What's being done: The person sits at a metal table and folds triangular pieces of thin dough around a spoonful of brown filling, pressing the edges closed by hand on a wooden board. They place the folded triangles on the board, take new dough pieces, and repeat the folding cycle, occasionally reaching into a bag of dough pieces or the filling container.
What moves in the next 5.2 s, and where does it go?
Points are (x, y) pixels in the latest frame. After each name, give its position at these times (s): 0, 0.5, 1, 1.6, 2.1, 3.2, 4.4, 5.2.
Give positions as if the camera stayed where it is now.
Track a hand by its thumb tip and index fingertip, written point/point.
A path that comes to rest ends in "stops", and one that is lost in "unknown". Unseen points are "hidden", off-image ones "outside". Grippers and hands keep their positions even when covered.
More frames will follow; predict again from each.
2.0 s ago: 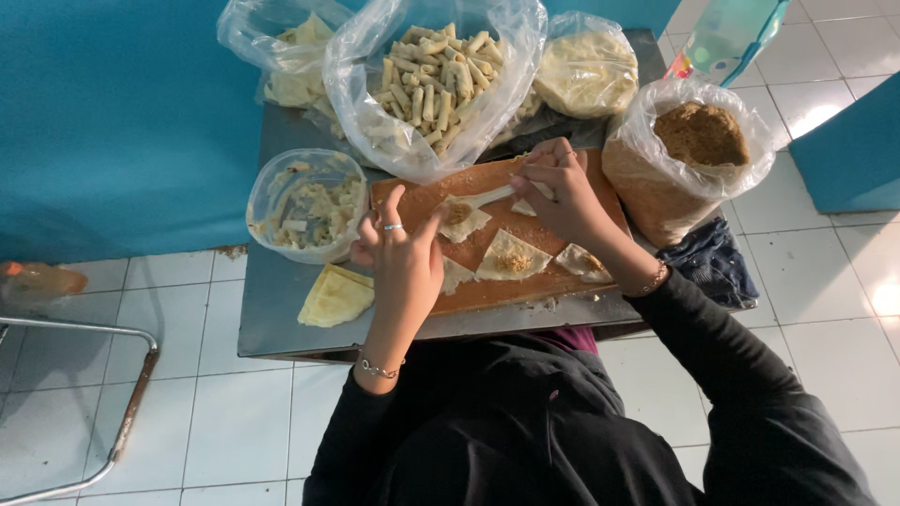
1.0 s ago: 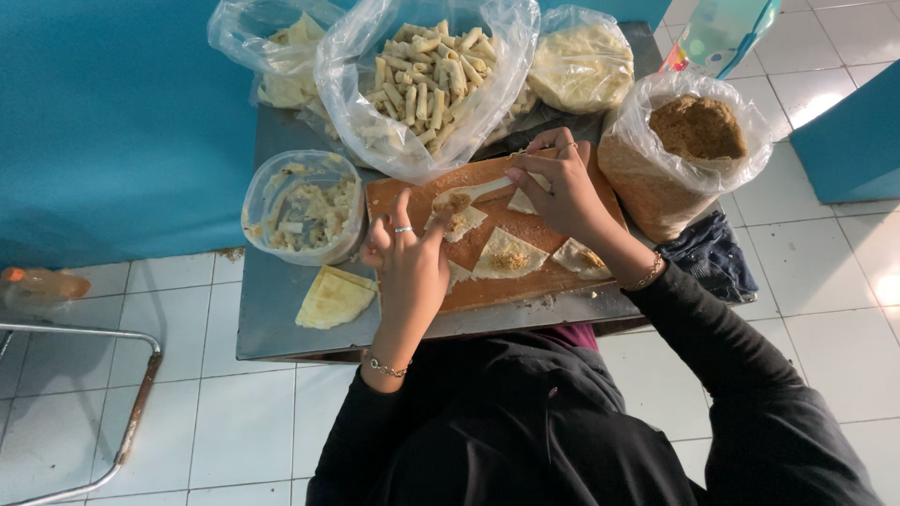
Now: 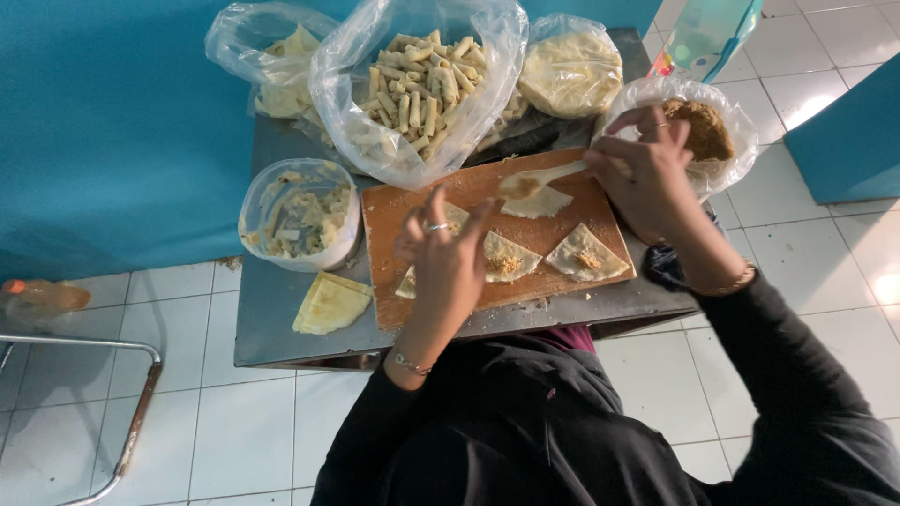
cream plastic spoon: (554, 173) (574, 175) (570, 166) (573, 164) (574, 163) (712, 147) stops
left hand: (478, 239)/(494, 199) (521, 222)/(541, 188) (515, 229)/(535, 195) (509, 222)/(531, 188) (510, 223)/(529, 191) (483, 275)/(463, 267) (498, 270)/(497, 251) (494, 280)/(492, 269)
right hand: (589, 168)/(590, 154) (597, 161)/(599, 146) (589, 147)/(597, 152) (596, 147)/(598, 149) (600, 147)/(603, 142) (541, 266)/(550, 245) (523, 268)/(520, 238) (534, 312)/(512, 247)

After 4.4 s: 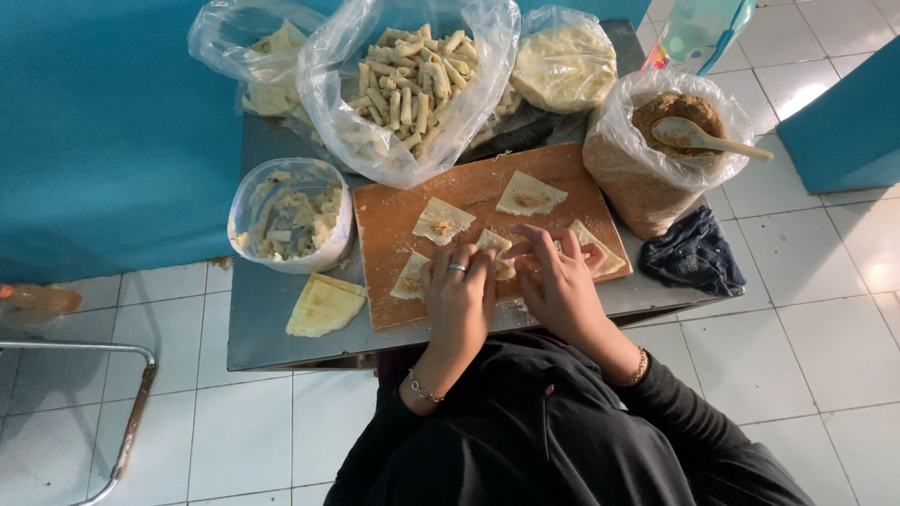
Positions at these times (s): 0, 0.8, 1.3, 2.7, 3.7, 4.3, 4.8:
left hand: (493, 268)/(492, 249) (489, 278)/(487, 267) (492, 278)/(492, 264) stops
right hand: (518, 266)/(515, 235) (530, 309)/(507, 244) (546, 289)/(510, 257) (522, 280)/(524, 264) (511, 261)/(515, 250) (515, 272)/(511, 254) (544, 280)/(521, 248)

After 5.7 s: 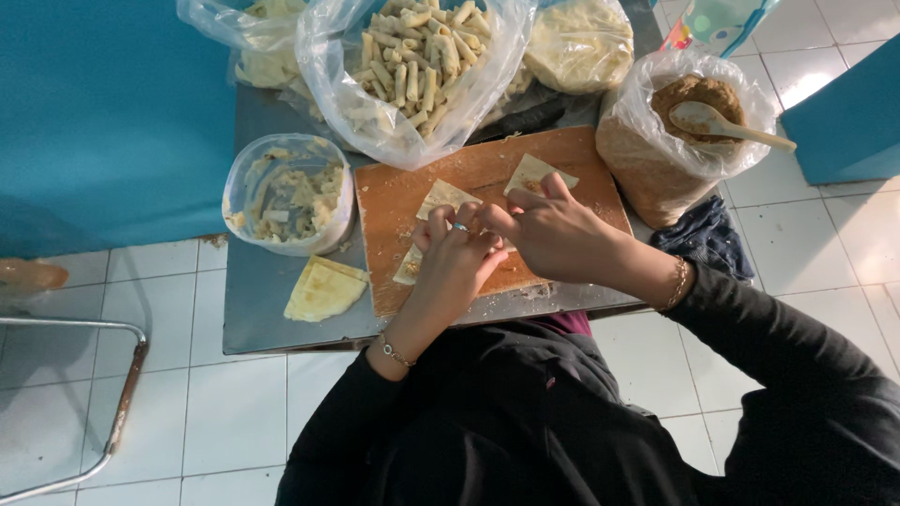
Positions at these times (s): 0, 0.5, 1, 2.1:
left hand: (504, 257)/(498, 243) (483, 261)/(480, 250) (506, 260)/(497, 251) (499, 246)/(491, 240)
right hand: (512, 240)/(493, 219) (505, 258)/(471, 225) (548, 238)/(523, 200) (521, 243)/(521, 233)

